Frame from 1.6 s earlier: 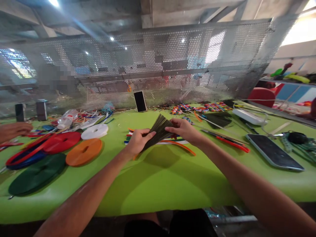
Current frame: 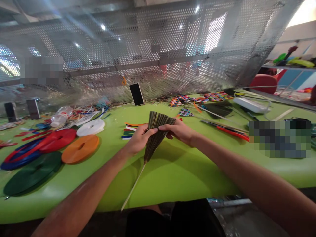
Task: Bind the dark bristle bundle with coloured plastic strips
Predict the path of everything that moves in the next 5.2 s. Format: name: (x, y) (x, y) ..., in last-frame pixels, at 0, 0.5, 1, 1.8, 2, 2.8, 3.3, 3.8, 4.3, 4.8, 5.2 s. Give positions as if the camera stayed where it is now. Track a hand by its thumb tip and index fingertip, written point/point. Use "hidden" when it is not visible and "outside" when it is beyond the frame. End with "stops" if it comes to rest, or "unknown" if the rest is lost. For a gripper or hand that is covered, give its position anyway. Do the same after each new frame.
left hand: (158, 129)/(159, 131) (162, 133)/(164, 134) (159, 130)/(159, 132) (159, 131)/(157, 132) (157, 129)/(155, 130) (160, 131)/(160, 130) (160, 129)/(159, 129) (157, 127)/(158, 128) (159, 129)/(158, 131) (158, 131)/(156, 130) (157, 129)/(156, 127)

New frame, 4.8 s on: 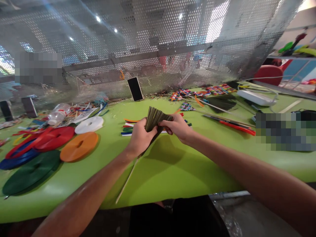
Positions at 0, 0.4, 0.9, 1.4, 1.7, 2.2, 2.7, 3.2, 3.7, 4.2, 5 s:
left hand: (159, 127)/(156, 126) (157, 125)/(156, 123) (157, 126)/(155, 125) (157, 123)/(155, 122) (157, 123)/(156, 120) (157, 123)/(155, 119) (160, 126)/(159, 123) (160, 124)/(158, 123) (160, 125)/(158, 123) (160, 124)/(159, 121) (161, 126)/(160, 124)

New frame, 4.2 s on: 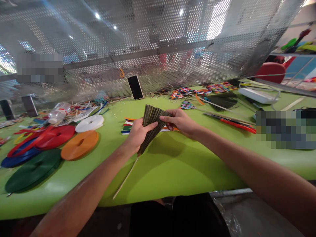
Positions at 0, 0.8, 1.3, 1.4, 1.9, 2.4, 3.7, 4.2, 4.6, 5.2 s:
left hand: (161, 123)/(159, 120) (161, 124)/(160, 122) (162, 124)/(160, 123) (161, 124)/(160, 123) (160, 122)/(158, 122) (160, 122)/(159, 123) (160, 123)/(159, 125) (160, 122)/(159, 121) (160, 123)/(160, 122) (158, 125)/(158, 127)

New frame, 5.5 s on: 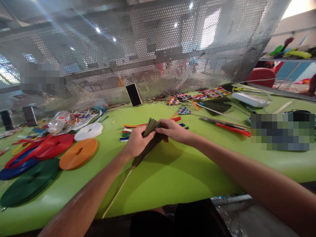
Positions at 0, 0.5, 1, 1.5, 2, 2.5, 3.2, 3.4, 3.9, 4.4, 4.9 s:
dark green bristle bundle with pale stem: (150, 141) (149, 141) (150, 140) (150, 140) (150, 141) (150, 145) (149, 148) (149, 149) (149, 150) stops
left hand: (156, 132)/(155, 134) (155, 131)/(155, 133) (153, 129)/(148, 135) (153, 128)/(151, 131) (149, 125)/(148, 127) (149, 125)/(148, 127) (150, 127)/(149, 131) (148, 130)/(148, 132) (147, 135)/(146, 138) (148, 137)/(146, 140) (150, 138)/(149, 141)
right hand: (155, 130)/(157, 131) (155, 130)/(157, 132) (155, 130)/(154, 129) (155, 130)/(152, 128) (156, 131)/(151, 121) (156, 134)/(148, 125) (156, 136)/(147, 128) (156, 137)/(147, 129) (156, 137)/(147, 131) (156, 138)/(149, 132) (157, 138)/(150, 130)

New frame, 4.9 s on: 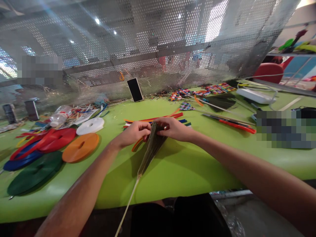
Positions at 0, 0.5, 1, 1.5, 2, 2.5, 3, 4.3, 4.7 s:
dark green bristle bundle with pale stem: (152, 145) (153, 146) (154, 147) (155, 151) (152, 151) (154, 150) (156, 151) (156, 152) (156, 150)
left hand: (151, 133)/(150, 136) (151, 132)/(150, 137) (155, 131)/(152, 137) (158, 136)/(152, 139) (157, 135)/(151, 139) (157, 133)/(154, 134) (158, 131)/(155, 136) (159, 134)/(156, 137) (158, 132)/(159, 135)
right hand: (158, 133)/(151, 125) (157, 131)/(152, 126) (156, 129)/(156, 126) (156, 133)/(155, 130) (156, 132)/(157, 131) (158, 130)/(158, 127) (157, 130)/(157, 127) (155, 130)/(158, 132) (157, 129)/(157, 127)

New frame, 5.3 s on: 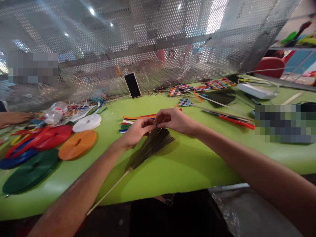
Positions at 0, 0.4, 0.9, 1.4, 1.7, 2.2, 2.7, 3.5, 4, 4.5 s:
dark green bristle bundle with pale stem: (151, 145) (148, 146) (150, 149) (150, 149) (150, 151) (150, 144) (154, 139) (156, 131) (158, 132) (156, 135)
left hand: (159, 127)/(158, 126) (158, 129)/(158, 129) (159, 130)/(157, 132) (159, 133)/(156, 134) (158, 135)/(155, 136) (159, 128)/(155, 129) (158, 129)/(156, 128) (154, 125)/(154, 130) (153, 125)/(154, 130) (156, 122)/(156, 125)
right hand: (158, 128)/(156, 123) (159, 128)/(157, 126) (160, 129)/(158, 129) (164, 127)/(161, 131) (162, 129)/(162, 132) (160, 126)/(160, 123) (161, 122)/(162, 119) (162, 123)/(163, 120) (161, 124)/(163, 121) (158, 123)/(160, 120)

